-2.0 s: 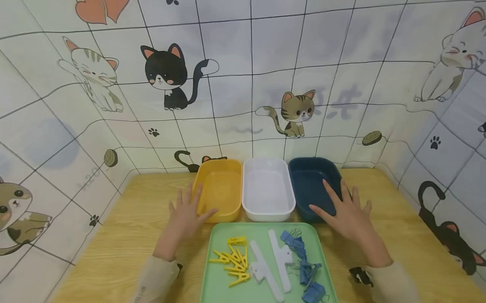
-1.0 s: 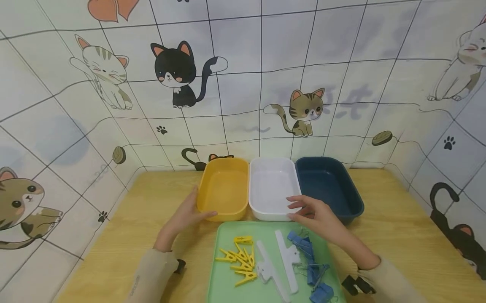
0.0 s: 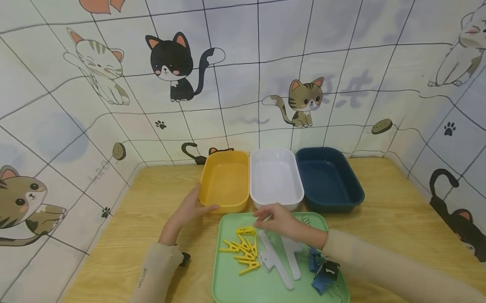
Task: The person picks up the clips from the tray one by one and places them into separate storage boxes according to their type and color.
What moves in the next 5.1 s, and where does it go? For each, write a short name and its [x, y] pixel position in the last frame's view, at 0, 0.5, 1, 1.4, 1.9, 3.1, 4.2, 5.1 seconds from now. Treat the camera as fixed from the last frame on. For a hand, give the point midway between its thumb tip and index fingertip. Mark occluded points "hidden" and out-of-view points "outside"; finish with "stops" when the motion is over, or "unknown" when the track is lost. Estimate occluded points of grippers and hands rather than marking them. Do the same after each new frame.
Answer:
yellow clothespin: [245, 231] [245, 231] [246, 229] [244, 225] [239, 200] [233, 180] [239, 186] [239, 186]
right hand: [257, 221] [255, 228] [254, 228] [253, 224] [248, 200] [240, 179] [247, 208] [255, 234]

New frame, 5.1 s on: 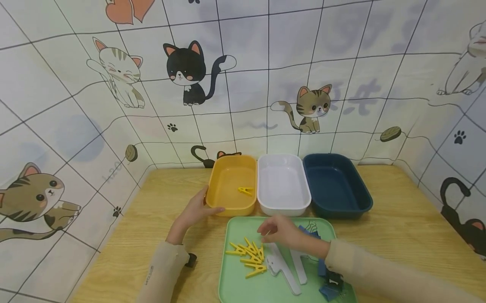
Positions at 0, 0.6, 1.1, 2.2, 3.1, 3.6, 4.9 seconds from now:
yellow clothespin: [260, 251] [261, 247] [260, 247] [252, 211] [245, 184] [240, 177] [245, 193]
right hand: [263, 237] [266, 242] [268, 242] [262, 214] [254, 186] [248, 178] [254, 208]

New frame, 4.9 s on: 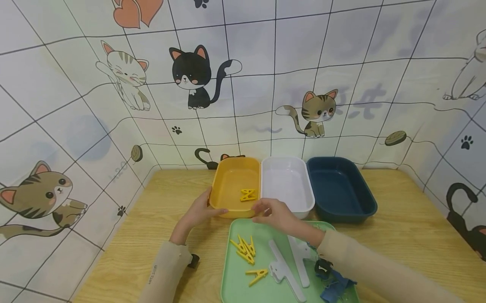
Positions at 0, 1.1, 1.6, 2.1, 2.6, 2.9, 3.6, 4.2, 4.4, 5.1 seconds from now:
yellow clothespin: [250, 245] [250, 245] [249, 245] [248, 244] [244, 235] [243, 227] [243, 206] [243, 197] [242, 193] [243, 182]
right hand: [255, 216] [255, 246] [255, 248] [254, 245] [251, 236] [250, 228] [249, 208] [248, 197] [248, 193] [248, 183]

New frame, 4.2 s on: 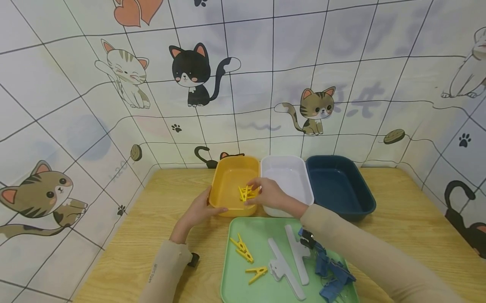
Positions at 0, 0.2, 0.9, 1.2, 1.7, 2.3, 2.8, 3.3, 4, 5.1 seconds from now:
yellow clothespin: [244, 194] [243, 191] [243, 180] [239, 180] [230, 204] stops
right hand: [249, 194] [248, 191] [248, 181] [244, 181] [244, 179] [248, 192] [252, 213] [256, 238] [256, 251] [262, 268]

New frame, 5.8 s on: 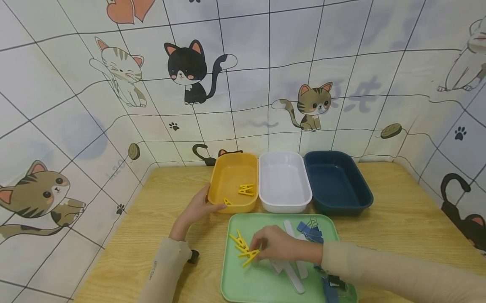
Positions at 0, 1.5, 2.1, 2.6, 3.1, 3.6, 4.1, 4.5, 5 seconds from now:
yellow clothespin: [250, 256] [242, 193] [240, 183] [241, 177] [240, 174] [239, 169] [224, 182] stops
right hand: [255, 258] [247, 196] [246, 186] [248, 178] [247, 175] [246, 170] [243, 171] [245, 180] [248, 202]

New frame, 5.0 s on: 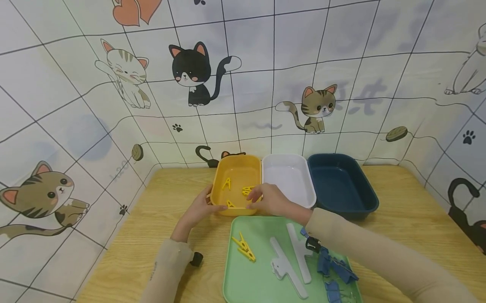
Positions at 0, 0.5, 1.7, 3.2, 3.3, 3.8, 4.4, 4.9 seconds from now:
yellow clothespin: [248, 252] [248, 252] [247, 248] [247, 229] [247, 227] [241, 213] [244, 198] [244, 189]
right hand: [251, 204] [252, 229] [252, 253] [252, 233] [251, 230] [248, 217] [249, 202] [250, 193]

